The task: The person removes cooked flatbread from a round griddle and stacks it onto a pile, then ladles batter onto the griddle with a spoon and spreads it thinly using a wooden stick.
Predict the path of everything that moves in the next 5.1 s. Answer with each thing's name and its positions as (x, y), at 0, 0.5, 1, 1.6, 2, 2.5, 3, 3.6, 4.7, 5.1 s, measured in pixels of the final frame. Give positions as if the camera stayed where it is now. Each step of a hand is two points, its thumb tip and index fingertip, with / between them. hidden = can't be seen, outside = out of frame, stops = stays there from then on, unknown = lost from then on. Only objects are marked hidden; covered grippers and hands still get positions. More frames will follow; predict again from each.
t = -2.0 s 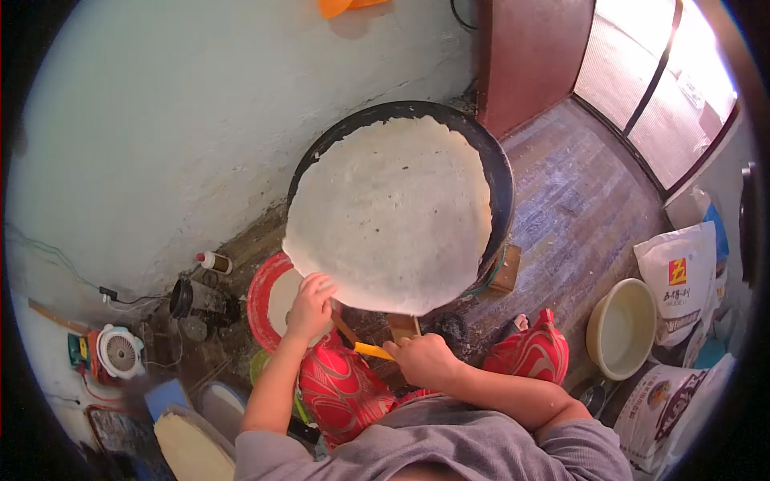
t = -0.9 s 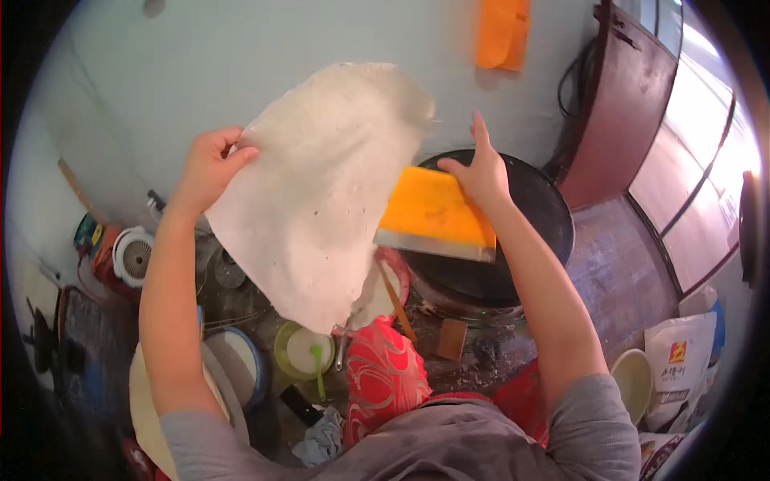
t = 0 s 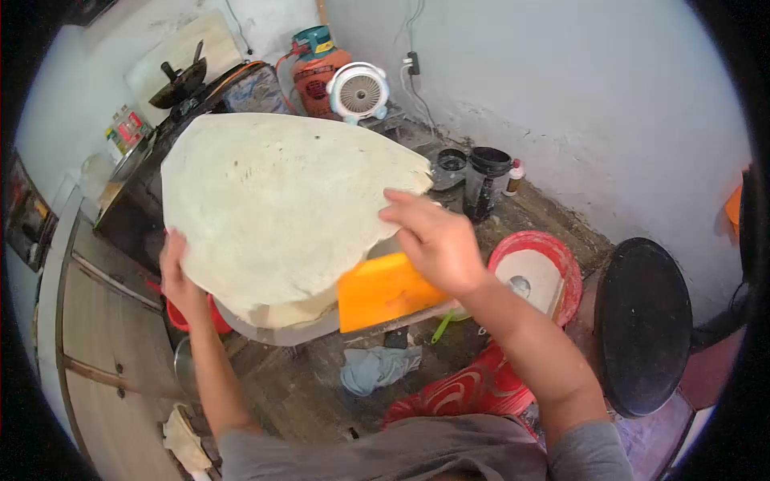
large round flatbread: (286, 204) (288, 242) (286, 243) (293, 240) stops
orange scraper with metal blade: (387, 290) (468, 298) (468, 289) (348, 215) (339, 221) stops
left hand: (191, 255)/(183, 237) (255, 318)/(257, 307) (272, 330)/(270, 313) (336, 239)/(339, 236) (335, 239)/(339, 237) (371, 214)/(367, 212) (527, 263)/(530, 262) unknown
right hand: (403, 230)/(393, 207) (497, 250)/(505, 225) (490, 274)/(477, 283) (476, 287)/(473, 279) (498, 296)/(490, 294) (490, 299)/(482, 300) (501, 295)/(494, 290) (606, 338)/(600, 329) (590, 361)/(592, 352) (584, 367)/(585, 358)

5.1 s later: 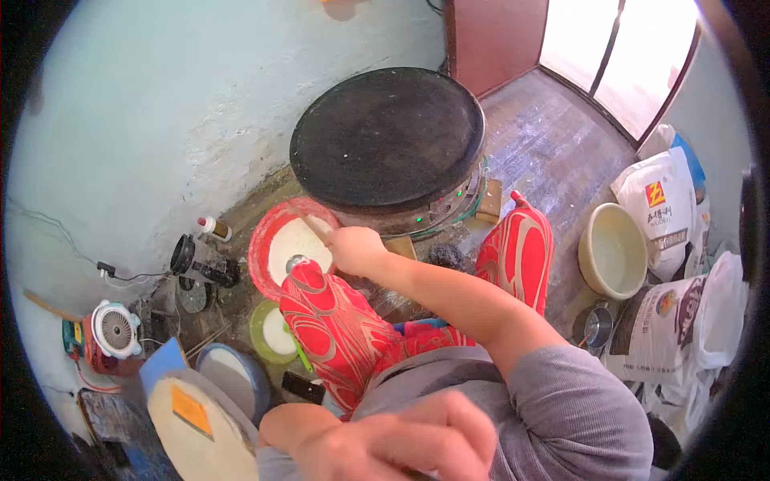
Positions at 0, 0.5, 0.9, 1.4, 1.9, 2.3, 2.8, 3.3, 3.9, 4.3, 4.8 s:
blue-grey cloth: (334, 415) (334, 415) (336, 411) (309, 417) (229, 431) (282, 448) (273, 474) (242, 479) (198, 479) outside hidden
left hand: outside (284, 353)/(281, 350) (359, 418)/(357, 421) (286, 425)/(287, 423) (216, 474)/(182, 435) (213, 480)/(187, 451) (252, 479)/(238, 446) (251, 470)/(245, 438) (251, 471)/(246, 444) (259, 476)/(258, 447) (281, 480)/(272, 457)
right hand: (343, 254)/(335, 249) (368, 275)/(363, 273) (369, 279)/(367, 284) (340, 277)/(336, 279) (304, 382)/(260, 357) (369, 438)/(325, 434) (363, 456)/(335, 451) (365, 460)/(339, 456) (337, 469)/(315, 464) outside outside

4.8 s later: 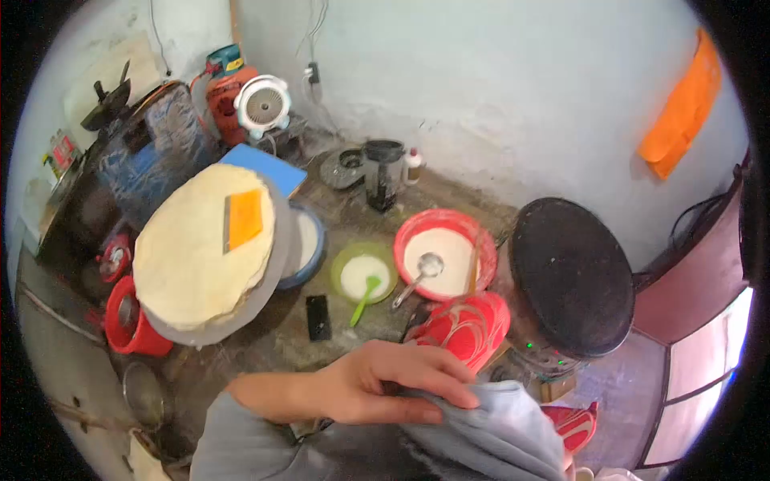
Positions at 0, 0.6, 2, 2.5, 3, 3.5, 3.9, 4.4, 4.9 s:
blue-grey cloth: (493, 433) (423, 448) (309, 372) (291, 384) stops
long wooden spreading stick: (474, 267) (474, 267) (474, 267) (474, 267) (474, 267) (474, 267) (474, 267) (474, 265) (596, 277)
small flatbread scrap: (355, 331) (355, 331) (355, 331) (354, 331) (342, 308) (394, 220) hidden hidden hidden
left hand: (434, 428)/(466, 407) (342, 366)/(344, 348) (287, 372)/(292, 363) (348, 337)/(339, 332) (334, 323)/(333, 323) (373, 257)/(373, 250) (413, 234)/(413, 220) (405, 260)/(406, 251) (370, 294)/(373, 291)
right hand: (390, 448)/(373, 441) outside (478, 337)/(466, 334) (501, 332)/(492, 334) (498, 323)/(492, 325) (485, 319)/(478, 320) (472, 323)/(467, 324) (463, 306)/(470, 309) (586, 310)/(595, 299)

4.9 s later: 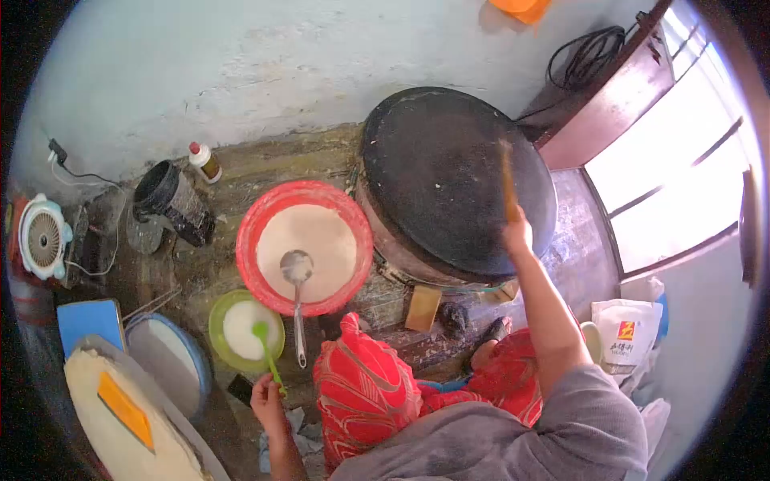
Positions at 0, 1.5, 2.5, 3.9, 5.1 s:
long wooden spreading stick: (509, 186) (270, 324) (269, 325) (424, 233) (448, 234)
green plastic spoon: (268, 357) (259, 345) (238, 348) (314, 348) (314, 348)
metal ladle: (297, 303) (297, 303) (297, 303) (313, 263) (280, 281)
left hand: (274, 383)/(273, 375) (271, 366)/(271, 368) (262, 367)/(269, 368) (309, 303)/(306, 305) (282, 309)/(279, 314)
right hand: (510, 224)/(514, 205) (321, 312)/(308, 306) (328, 308)/(310, 307) (492, 303)/(483, 293) (502, 316)/(492, 304)

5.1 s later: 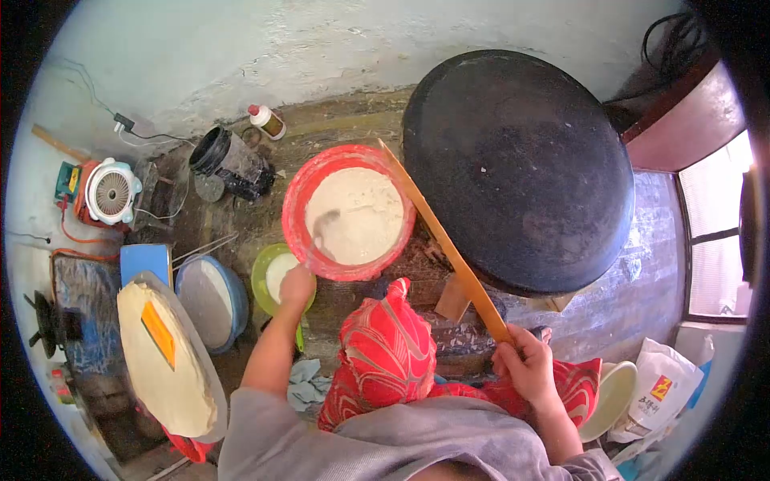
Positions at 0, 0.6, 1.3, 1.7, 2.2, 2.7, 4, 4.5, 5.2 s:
long wooden spreading stick: (445, 243) (450, 235) (506, 228) (518, 183) (487, 171) (485, 183) (499, 119) (504, 118) (534, 117)
metal ladle: (315, 243) (338, 254) (298, 189) (417, 138) (424, 143) (440, 74) (323, 247) stops
left hand: (308, 270)/(307, 274) (321, 278)/(335, 280) (274, 251)/(297, 244) (417, 171)/(426, 163) (432, 187)/(426, 168) (426, 93)/(453, 93) (317, 271)/(330, 257) (313, 270)/(328, 259) (314, 269)/(315, 271)
right hand: (502, 348)/(499, 330) (505, 345)/(502, 337) (537, 345)/(538, 328) (553, 291)/(563, 259) (529, 251)/(528, 222) (542, 255)/(533, 225) (523, 179)/(522, 156) (535, 180)/(532, 157) (551, 177)/(553, 150)

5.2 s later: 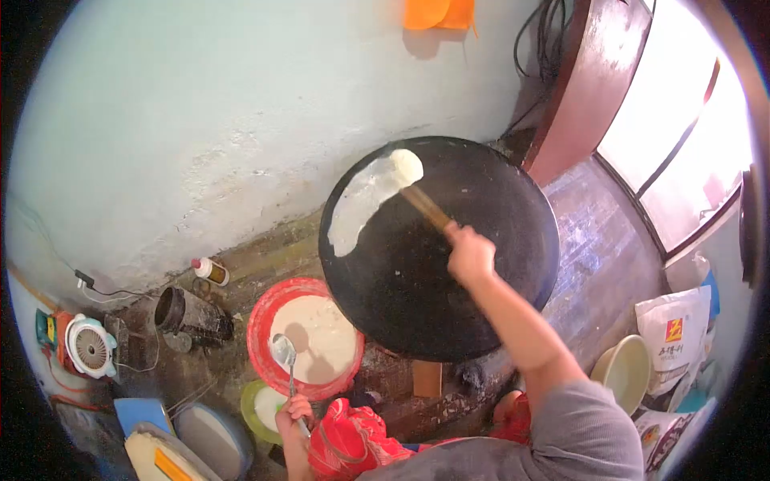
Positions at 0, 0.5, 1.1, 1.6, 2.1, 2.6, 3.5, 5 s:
long wooden spreading stick: (425, 206) (447, 192) (454, 172) (480, 198) (504, 220) (514, 192) (475, 217) (417, 267)
metal ladle: (291, 380) (288, 381) (290, 381) (285, 383) (271, 387) (259, 396) (285, 392) (283, 402)
left hand: (290, 397)/(291, 398) (288, 399)/(293, 389) (288, 399)/(287, 399) (283, 396)/(284, 398) (273, 401)/(279, 391) (265, 426)/(259, 429) (280, 407)/(295, 398) (280, 414)/(293, 405)
right hand: (459, 250)/(452, 225) (467, 242)/(467, 219) (472, 222)/(475, 202) (492, 256)/(501, 227) (520, 266)/(524, 246) (539, 227)/(531, 215) (503, 245)/(499, 237) (469, 295)/(463, 284)

